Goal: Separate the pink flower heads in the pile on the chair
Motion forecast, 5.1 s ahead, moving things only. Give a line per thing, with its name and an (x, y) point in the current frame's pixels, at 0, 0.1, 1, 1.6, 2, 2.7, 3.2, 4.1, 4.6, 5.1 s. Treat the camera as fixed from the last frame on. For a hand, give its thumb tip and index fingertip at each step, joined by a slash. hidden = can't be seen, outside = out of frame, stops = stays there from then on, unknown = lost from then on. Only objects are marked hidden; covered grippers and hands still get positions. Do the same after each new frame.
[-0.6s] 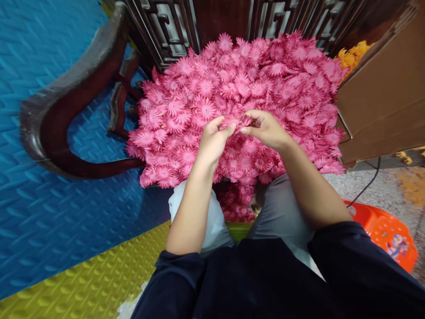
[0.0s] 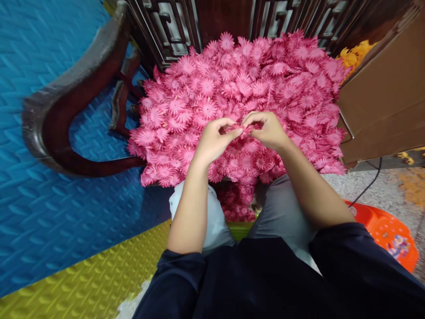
stack of pink flower heads: (242, 128) (242, 128) (248, 121) (236, 121) (240, 117) (239, 117) (235, 121) (240, 114) stops
left hand: (244, 132)/(240, 132) (242, 131)/(240, 132) (253, 119)/(246, 124) (227, 102)/(226, 108) (231, 106)/(228, 116) (229, 114)/(222, 112) (226, 113)/(216, 102) (234, 115)/(233, 101) (231, 115)/(226, 105) (235, 119)/(229, 108)
right hand: (241, 132)/(241, 131) (243, 132)/(241, 132) (244, 121)/(250, 122) (238, 131)/(248, 127) (240, 123)/(243, 121) (241, 117)/(248, 120) (235, 120)/(242, 124) (239, 114)/(247, 118) stops

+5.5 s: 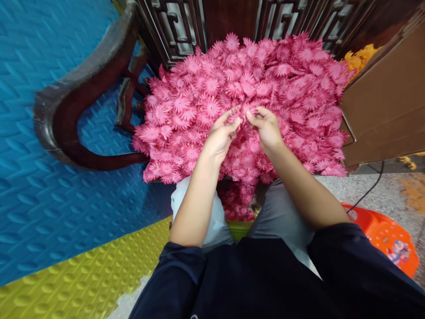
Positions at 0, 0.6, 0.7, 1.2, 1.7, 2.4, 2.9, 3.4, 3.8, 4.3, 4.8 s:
stack of pink flower heads: (244, 113) (246, 112) (246, 112) (248, 112) (283, 104) (250, 112) (243, 113) (239, 119) (238, 119) (237, 119) (243, 118)
pink flower head: hidden hidden hidden hidden (247, 122) (183, 105) (197, 118) hidden hidden hidden hidden
left hand: (242, 120)/(239, 110) (243, 121)/(242, 105) (242, 122)/(240, 106) (247, 125)/(244, 112) (248, 123)/(244, 105) (196, 101)/(180, 93) (203, 115)/(204, 113) (213, 108)/(209, 103) (234, 120)/(237, 118) (233, 121)/(234, 123) (242, 121)/(241, 121)
right hand: (244, 113)/(252, 114) (246, 113)/(252, 113) (246, 112)/(251, 113) (249, 111)/(254, 113) (287, 95)/(290, 112) (247, 120)/(253, 117) (240, 120)/(249, 120) (237, 125)/(243, 122) (238, 121)/(241, 121) (239, 118)/(239, 122) (243, 115)/(243, 119)

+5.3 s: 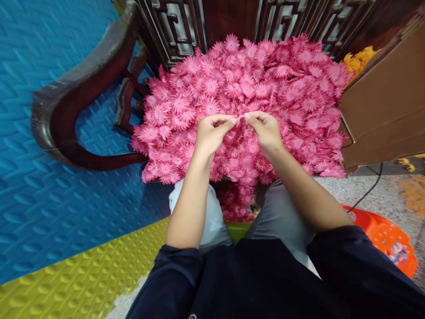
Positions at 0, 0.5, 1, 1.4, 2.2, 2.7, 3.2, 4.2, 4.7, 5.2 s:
left hand: (236, 121)/(236, 119) (236, 122)/(237, 119) (243, 121)/(240, 121) (238, 123)/(240, 126) (233, 121)/(234, 126) (227, 118)/(227, 122) (216, 111)/(214, 116) (232, 119)/(231, 124) (250, 126)/(238, 121) (238, 118)/(234, 122)
right hand: (243, 114)/(244, 117) (243, 115)/(243, 118) (245, 114)/(244, 118) (244, 113)/(243, 120) (239, 118)/(241, 122) (238, 117)/(241, 123) (242, 120)/(246, 126) (242, 125)/(243, 121) (243, 124)/(246, 126) (240, 122)/(241, 125)

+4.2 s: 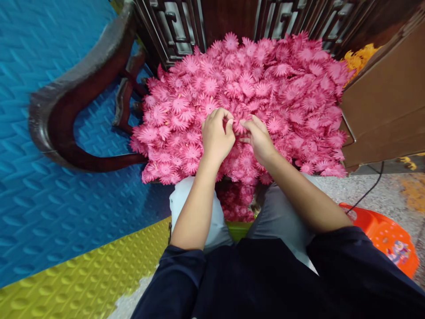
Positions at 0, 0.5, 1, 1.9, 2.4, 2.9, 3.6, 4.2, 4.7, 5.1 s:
stack of pink flower heads: (238, 124) (244, 121) (242, 117) (240, 117) (240, 125) (241, 119) (244, 116) (241, 116) (237, 118) (239, 123)
left hand: (232, 118)/(231, 123) (251, 126)/(238, 120) (238, 117)/(234, 122) (230, 114)/(229, 121) (245, 121)/(241, 124) (234, 118)/(236, 124) (241, 122)/(241, 121) (242, 118)/(236, 124) (229, 117)/(226, 124) (201, 114)/(201, 118)
right hand: (242, 124)/(243, 120) (243, 124)/(246, 125) (240, 121)/(241, 124) (243, 121)/(243, 124) (240, 123)/(241, 129) (240, 121)/(243, 124) (243, 118)/(244, 120) (243, 116)/(243, 121) (240, 117)/(243, 125) (235, 120)/(244, 132)

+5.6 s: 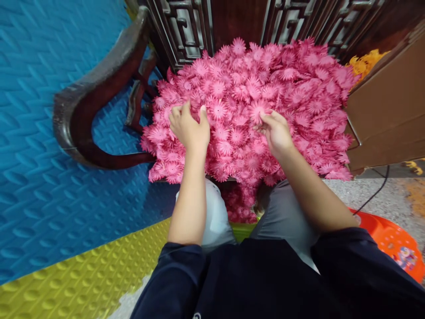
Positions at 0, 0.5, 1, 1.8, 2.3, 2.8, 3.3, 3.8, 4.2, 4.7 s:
stack of pink flower heads: (259, 112) (248, 118) (242, 118) (250, 119) (248, 119) (251, 119) (249, 118) (252, 120) (253, 119) (248, 118)
left hand: (203, 108)/(195, 106) (247, 120)/(244, 113) (236, 113)/(229, 109) (248, 116)/(244, 118) (248, 116)/(247, 120) (252, 117)/(250, 119) (249, 114)/(249, 116) (252, 118)/(252, 119) (252, 119)/(251, 122) (245, 119)/(243, 126)
right hand: (258, 111)/(262, 117) (248, 119)/(252, 123) (240, 122)/(247, 129) (251, 118)/(251, 127) (250, 120)/(249, 125) (252, 117)/(251, 126) (254, 115)/(251, 123) (250, 115)/(251, 124) stops

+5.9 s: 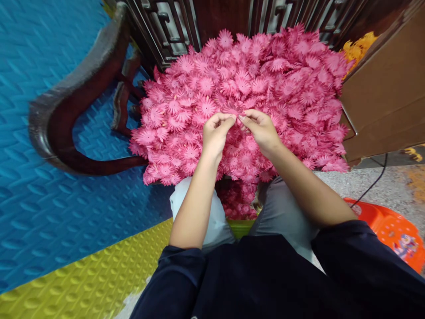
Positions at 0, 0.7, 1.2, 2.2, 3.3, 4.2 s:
stack of pink flower heads: (238, 116) (236, 115) (256, 104) (235, 119) (239, 113) (240, 115)
pink flower head: hidden (222, 114) (144, 117) hidden hidden hidden
left hand: (234, 117)/(234, 120) (216, 111)/(216, 115) (157, 108)/(162, 108) (232, 119)/(234, 117) (232, 115)/(235, 117) (239, 117)/(237, 116)
right hand: (238, 115)/(238, 118) (237, 112)/(240, 122) (258, 112)/(258, 111) (235, 119)/(235, 119) (241, 110)/(239, 115) (240, 113)/(241, 120)

